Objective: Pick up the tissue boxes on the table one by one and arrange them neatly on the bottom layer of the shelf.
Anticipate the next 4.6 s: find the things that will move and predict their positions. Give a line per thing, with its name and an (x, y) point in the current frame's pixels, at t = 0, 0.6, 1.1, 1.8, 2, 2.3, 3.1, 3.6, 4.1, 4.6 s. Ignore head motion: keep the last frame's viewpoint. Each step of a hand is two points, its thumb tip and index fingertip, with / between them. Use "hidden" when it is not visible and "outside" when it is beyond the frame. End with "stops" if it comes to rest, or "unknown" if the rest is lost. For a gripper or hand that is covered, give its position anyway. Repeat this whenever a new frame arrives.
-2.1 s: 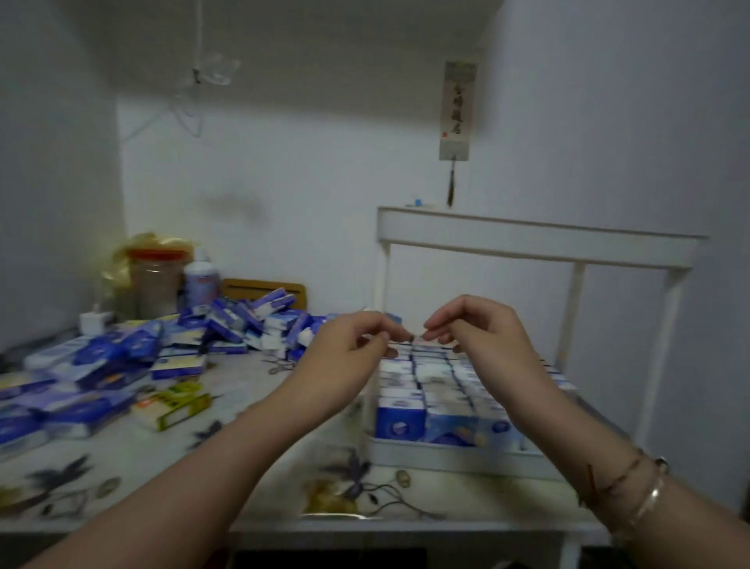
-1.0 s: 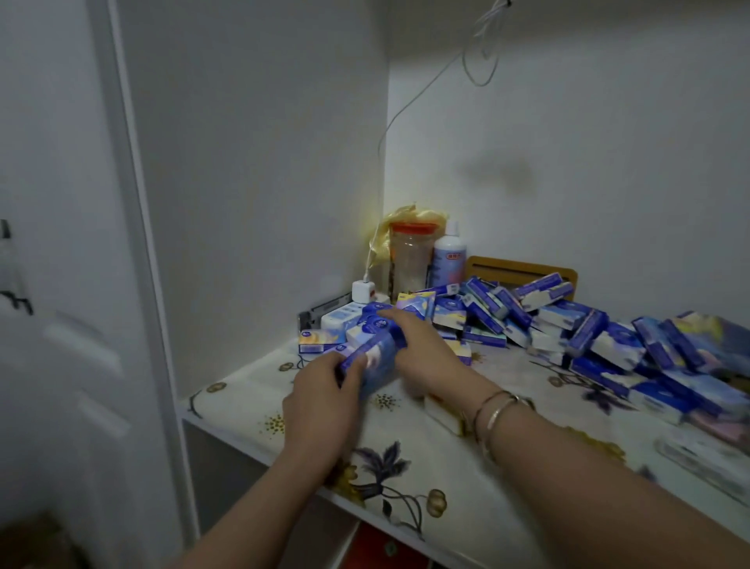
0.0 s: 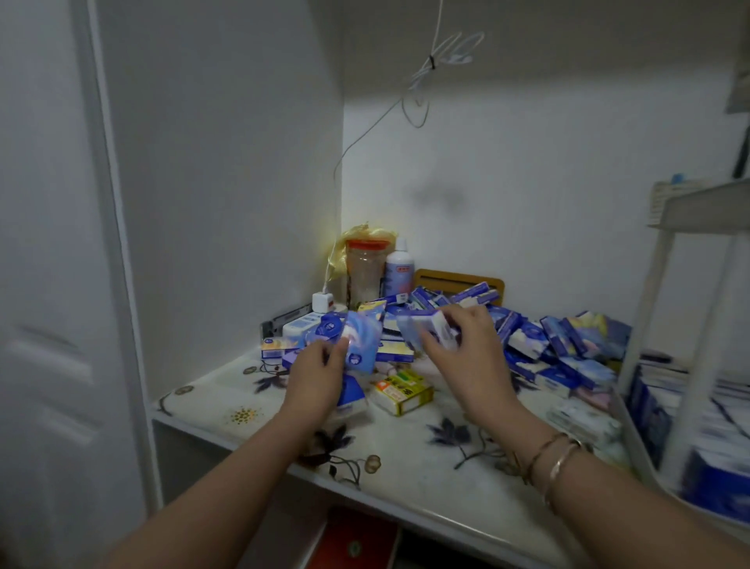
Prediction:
small stack of blue and white Vinda tissue packs: (360, 352) (584, 342) outside outside outside outside outside outside outside outside
left hand: (347, 337)/(342, 366) (537, 308)/(554, 329) outside outside outside outside outside outside outside (735, 423)/outside
right hand: (418, 323)/(430, 315) (582, 359)/(548, 283) outside outside outside outside outside outside outside outside

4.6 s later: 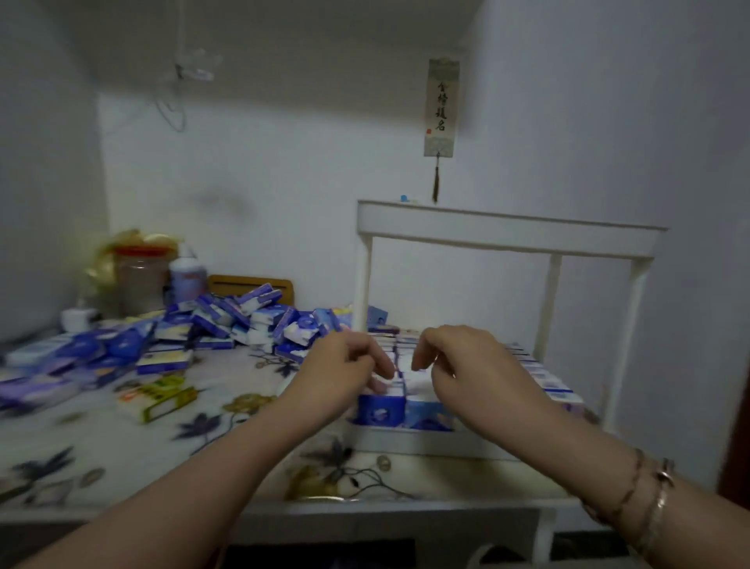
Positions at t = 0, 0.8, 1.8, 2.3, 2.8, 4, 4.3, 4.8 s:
bright yellow-green tissue pack: (158, 398) (158, 395) (176, 389) (226, 376) (409, 358) hidden hidden (527, 351)
purple floral tissue pack: (33, 393) (33, 393) (9, 386) (145, 396) (258, 372) (470, 327) (475, 333) (461, 333)
left hand: (358, 363)/(387, 372) (165, 396)/(141, 371) (115, 391)/(90, 380) (153, 418)/(142, 385) (268, 373)/(259, 342) (472, 337)/(465, 312) (476, 347)/(473, 315) (483, 344)/(472, 296)
right hand: (438, 358)/(411, 360) (197, 379)/(181, 370) (184, 374)/(178, 349) (236, 366)/(231, 341) (425, 353)/(417, 323) (526, 342)/(528, 341) (527, 325)/(531, 328) (538, 304)/(539, 277)

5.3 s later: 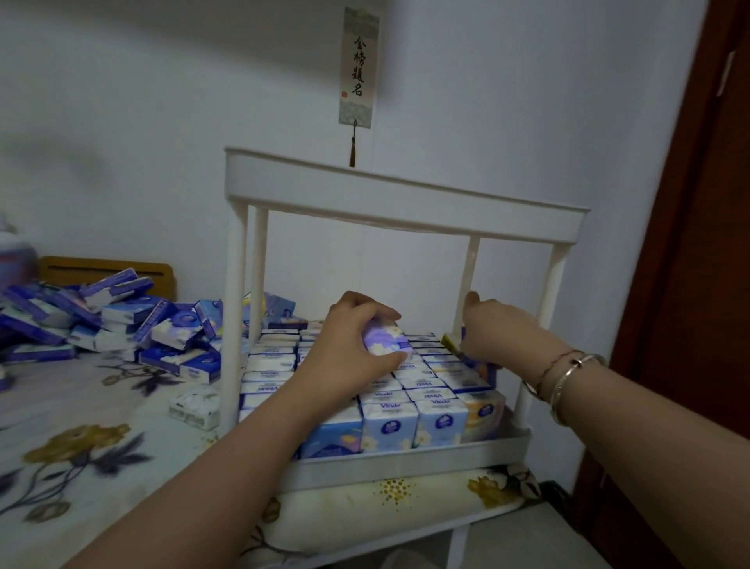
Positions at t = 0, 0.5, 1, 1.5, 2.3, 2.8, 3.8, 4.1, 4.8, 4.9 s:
purple floral tissue pack: (386, 340) (401, 332) (508, 397) (485, 422) hidden hidden (486, 418) stops
blue tissue pack: (483, 370) (469, 365) hidden hidden hidden hidden hidden hidden hidden hidden
pale yellow and blue tissue pack: outside outside outside outside outside (0, 382) (208, 396) (346, 364) (460, 316) (476, 320)
white patterned tissue pack: (196, 407) (196, 407) (196, 407) (196, 407) (196, 407) (196, 407) (200, 416) (202, 419) (310, 401) (351, 368)
left hand: (406, 351)/(402, 314) (423, 353)/(419, 300) (439, 334)/(448, 349) (449, 385)/(441, 391) outside outside (210, 439)/(228, 398) (200, 440)/(207, 397) (339, 411)/(330, 372) (383, 379)/(365, 344)
right hand: (471, 332)/(478, 303) (414, 311)/(416, 307) (513, 385)/(497, 360) (479, 417)/(467, 388) (22, 464)/outside (67, 383)/(49, 379) (164, 380)/(172, 346) (338, 348)/(345, 327) (483, 307)/(467, 282) (499, 302)/(484, 282)

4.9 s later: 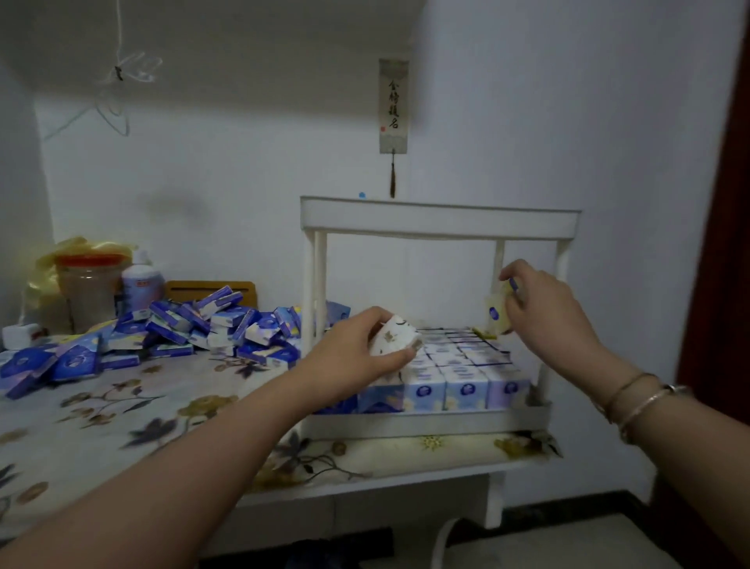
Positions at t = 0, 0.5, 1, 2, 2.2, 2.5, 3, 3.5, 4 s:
white patterned tissue pack: (395, 340) (407, 340) (329, 329) (308, 338) (307, 346) (312, 353) (315, 350) hidden hidden
left hand: (418, 347)/(405, 324) (424, 339)/(410, 329) (354, 334)/(334, 290) (317, 346)/(317, 322) (327, 352)/(331, 329) (333, 349)/(336, 339) (326, 354)/(333, 339) (219, 373)/(245, 370) (34, 415)/(70, 402)
right hand: (514, 290)/(502, 275) (508, 347)/(512, 344) (410, 337)/(413, 324) (320, 340)/(323, 345) (322, 338)/(325, 347) (325, 343)/(328, 343) (322, 342)/(325, 339) (329, 339)/(335, 352) (137, 386)/(141, 398)

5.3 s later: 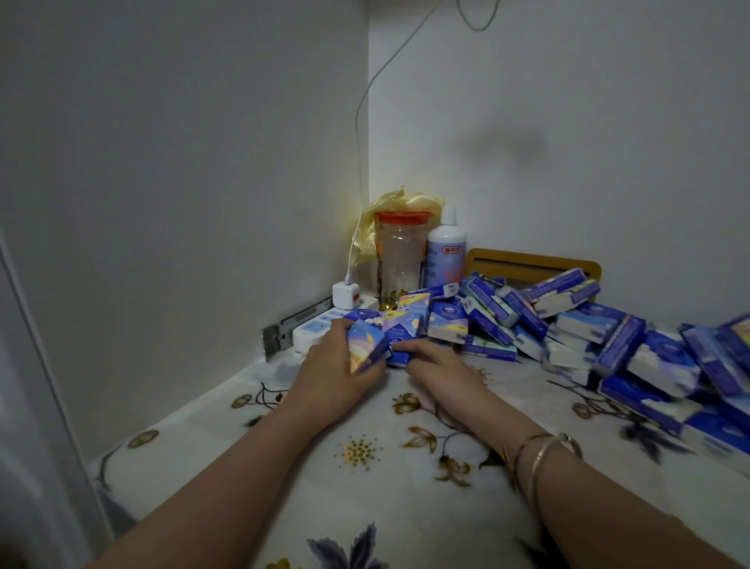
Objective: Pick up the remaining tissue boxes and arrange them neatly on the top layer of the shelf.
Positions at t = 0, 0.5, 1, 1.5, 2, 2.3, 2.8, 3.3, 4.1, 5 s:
stack of blue and orange tissue packs: (367, 345) (405, 326) outside hidden outside outside outside stops
blue and pastel tissue pack: hidden hidden hidden hidden hidden hidden hidden hidden (443, 313) (454, 359)
left hand: (385, 361)/(357, 322) (416, 360)/(390, 308) outside outside outside outside outside (458, 364)/(467, 352) (455, 311)/(440, 308) (465, 357)/(441, 331)
right hand: (403, 361)/(385, 347) (442, 315)/(462, 291) outside unknown

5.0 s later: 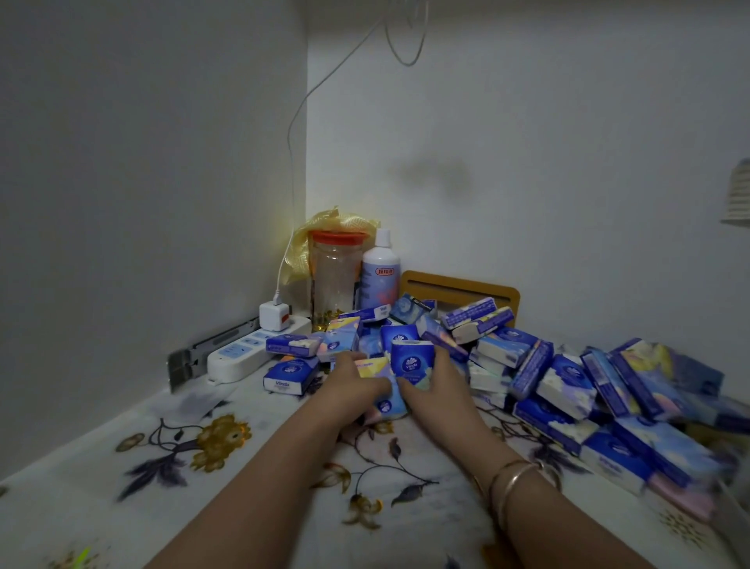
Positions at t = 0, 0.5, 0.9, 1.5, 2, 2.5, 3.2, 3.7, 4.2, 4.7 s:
pair of dark blue tissue packs: (410, 355) (422, 363) (437, 360) (554, 240) (594, 553) hidden hidden outside hidden outside
blue and pastel tissue pack: (380, 386) (385, 387) (375, 378) (464, 394) outside (498, 289) outside hidden hidden hidden
left hand: (390, 383)/(369, 356) (395, 396)/(387, 343) (376, 359)/(380, 338) (450, 296)/(465, 323) outside/(446, 543) (623, 374)/(462, 254) unknown
right hand: (395, 375)/(421, 339) (409, 368)/(411, 352) (416, 350)/(427, 336) (502, 268)/(525, 211) (541, 517)/(598, 425) (710, 212)/outside unknown

